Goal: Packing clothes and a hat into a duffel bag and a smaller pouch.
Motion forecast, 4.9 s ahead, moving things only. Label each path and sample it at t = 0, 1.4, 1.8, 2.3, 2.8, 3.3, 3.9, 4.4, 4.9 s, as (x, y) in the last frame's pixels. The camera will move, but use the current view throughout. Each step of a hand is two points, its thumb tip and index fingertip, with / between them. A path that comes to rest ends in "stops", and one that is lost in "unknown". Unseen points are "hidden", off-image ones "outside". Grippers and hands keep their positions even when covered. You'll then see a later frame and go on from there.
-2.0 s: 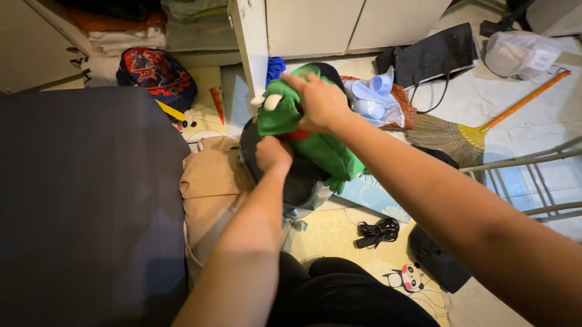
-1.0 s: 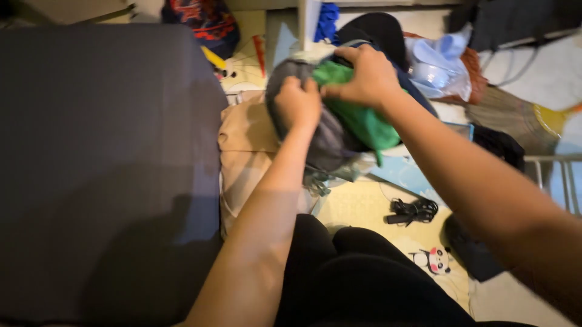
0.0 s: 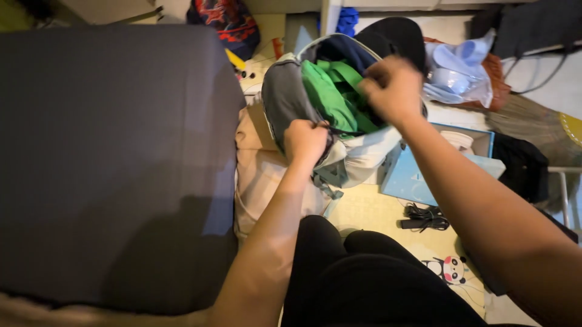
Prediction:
pale green duffel bag: (335, 114) (324, 110) (317, 112) (310, 119) (283, 76) stops
black cap with snap buttons: (520, 168) (520, 168) (520, 168) (520, 168) (520, 168) (520, 168) (520, 168) (491, 85) (331, 74)
left hand: (325, 122)/(319, 132) (269, 112)/(265, 122) (275, 121)/(267, 124) (268, 134)/(252, 131) (353, 91)/(345, 83) (441, 140)/(432, 131) (463, 165)/(451, 154) (445, 95)/(435, 109) (346, 102)/(317, 103)
right hand: (359, 90)/(371, 74) (350, 95)/(352, 106) (325, 112)/(332, 115) (305, 115)/(316, 124) (345, 106)/(348, 111) (445, 139)/(453, 139) (477, 159)/(488, 171) (470, 120)/(465, 98) (387, 102)/(373, 91)

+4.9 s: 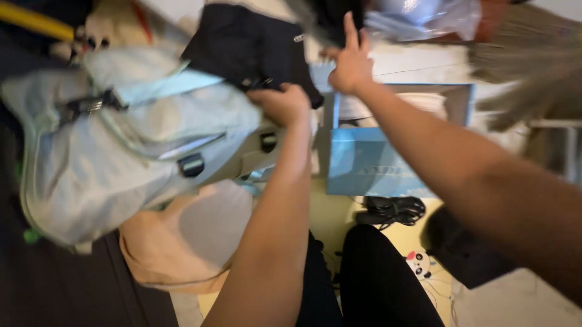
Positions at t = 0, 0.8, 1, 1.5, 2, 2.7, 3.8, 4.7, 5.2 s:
black cap with snap buttons: (250, 50) (272, 55) (266, 51) (209, 148) (208, 232) outside (307, 211) outside outside
black wide-brim sun visor: (329, 18) (379, 45) (342, 64) (288, 81) (280, 156) (171, 201) (232, 238) (157, 151) (169, 156)
left hand: (283, 86)/(243, 93) (286, 83)/(256, 64) (295, 79)/(274, 55) (275, 132)/(249, 94) (268, 219)/(285, 201) (140, 269)/(125, 215) (212, 268)/(237, 241) (91, 213)/(105, 174) (132, 184)/(129, 152)
right hand: (340, 72)/(320, 57) (404, 30)/(404, 11) (363, 92)/(356, 63) (332, 117)/(346, 78) (308, 203)/(289, 180) (170, 277)/(161, 212) (312, 150)/(349, 82) (338, 226)/(320, 188) (522, 210)/(419, 156)

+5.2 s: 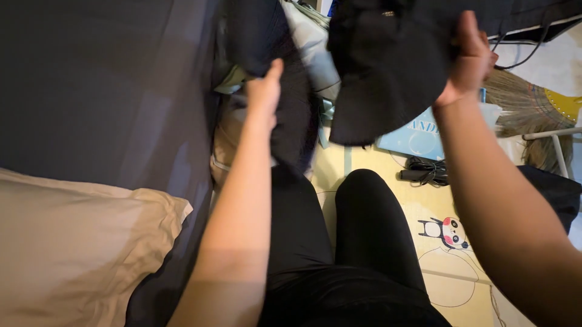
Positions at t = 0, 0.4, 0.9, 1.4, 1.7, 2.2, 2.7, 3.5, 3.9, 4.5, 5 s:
pale green duffel bag: (309, 50) (309, 50) (309, 50) (309, 50) (309, 50) (309, 50) (301, 74) (291, 105) (293, 126) (317, 120) (325, 125)
black cap with snap buttons: (387, 73) (362, 105) (356, 112) (378, 103) (349, 94) (343, 98) (339, 116) (390, 107) (397, 105) (383, 151) (413, 129)
black wide-brim sun visor: (277, 82) (294, 32) (305, 55) (299, 124) (307, 69) (286, 52) (297, 166) (327, 130) (343, 126) (332, 188) (350, 147)
left hand: (278, 61)/(269, 61) (289, 54)/(340, 56) (323, 103)/(322, 100) (294, 90)/(289, 101) (320, 78)/(326, 94) (297, 76)/(317, 81) (321, 83)/(324, 90) (311, 96)/(313, 93) (303, 106)/(306, 104) (317, 106)/(326, 100) (331, 99)/(332, 93)
right hand: (465, 15)/(434, 3) (389, 42)/(357, 51) (356, 96)/(363, 84) (388, 95)/(401, 74) (344, 92)/(362, 60) (352, 67)/(370, 38) (337, 97)/(332, 90) (392, 99)/(381, 98) (403, 94)/(386, 97) (389, 142)/(378, 146) (419, 119)/(413, 121)

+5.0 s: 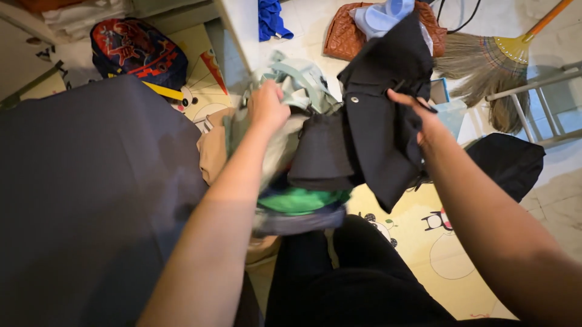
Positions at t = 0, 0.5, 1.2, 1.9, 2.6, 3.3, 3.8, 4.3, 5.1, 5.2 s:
pale green duffel bag: (286, 145) (297, 128) (270, 96) (280, 97) (296, 101) (300, 115) (302, 103) (308, 141) (306, 147) (302, 137)
black cap with snap buttons: (387, 109) (382, 196) (334, 153) (324, 146) (319, 104) (334, 72) (351, 85) (332, 82) (326, 85) (323, 78)
black wide-brim sun visor: (323, 153) (345, 237) (306, 189) hidden hidden hidden hidden hidden hidden hidden
left hand: (280, 105)/(278, 97) (302, 92)/(294, 104) (320, 120)/(325, 106) (300, 141)/(293, 130) (291, 97)/(285, 93) (294, 89)/(289, 79) (311, 104)/(312, 102) (289, 64)/(277, 66) (277, 68)/(278, 68) (277, 64)/(278, 69)
right hand: (391, 95)/(384, 97) (361, 168)/(360, 170) (314, 97)/(304, 93) (325, 112)/(324, 105) (332, 78)/(343, 64) (320, 75)/(322, 66) (315, 108)/(314, 105) (372, 75)/(371, 72) (321, 97)/(320, 98) (326, 89)/(323, 84)

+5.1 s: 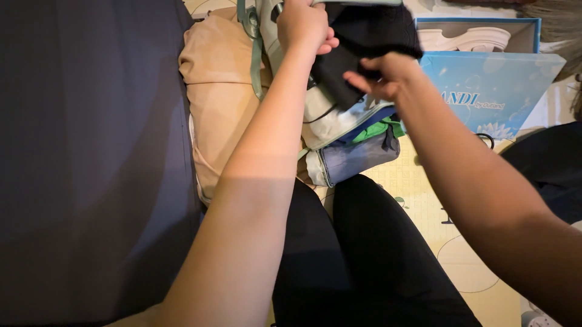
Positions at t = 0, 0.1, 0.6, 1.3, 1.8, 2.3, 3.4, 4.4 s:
pale green duffel bag: (336, 109) (335, 95) (333, 81) (328, 67) (327, 76) (333, 78) (332, 56) (325, 57)
black cap with snap buttons: (373, 41) (371, 31) (371, 28) (388, 36) (374, 42) (383, 31) (367, 39) (345, 33)
left hand: (318, 2)/(319, 4) outside/(318, 6) (320, 6)/(311, 0) (341, 46)/(336, 40) (312, 42)/(307, 34) (319, 23)/(313, 25) (333, 62)/(322, 71) (307, 70)/(308, 72)
right hand: (362, 56)/(360, 59) (371, 47)/(368, 41) (353, 44)/(356, 37) (357, 41)/(358, 44) (344, 106)/(359, 75) (375, 57)/(377, 58) (389, 53)/(392, 35) (333, 58)/(347, 52)

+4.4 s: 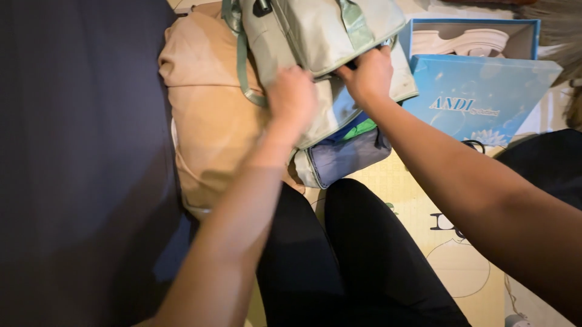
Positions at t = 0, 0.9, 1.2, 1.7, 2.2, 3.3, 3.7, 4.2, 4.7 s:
pale green duffel bag: (327, 68) (325, 73) (325, 74) (328, 76) (326, 80) (317, 68) (309, 73) (312, 75) (320, 67)
black cap with snap buttons: (356, 62) (354, 84) (354, 84) (354, 84) (354, 84) (354, 84) (354, 84) hidden hidden
left hand: (307, 83)/(308, 84) (324, 93)/(325, 95) (323, 87)/(324, 91) (313, 68)/(309, 86) (299, 64)/(300, 78) (292, 68)/(294, 78) (279, 72)/(282, 83) (278, 68)/(279, 78) (339, 73)/(330, 85)
right hand: (336, 68)/(351, 61) (341, 72)/(344, 77) (327, 84)/(320, 91) (319, 99)/(326, 109) (362, 82)/(368, 86) (318, 81)/(354, 52) (350, 77)/(355, 71) (367, 84)/(378, 82) (341, 101)/(347, 101)

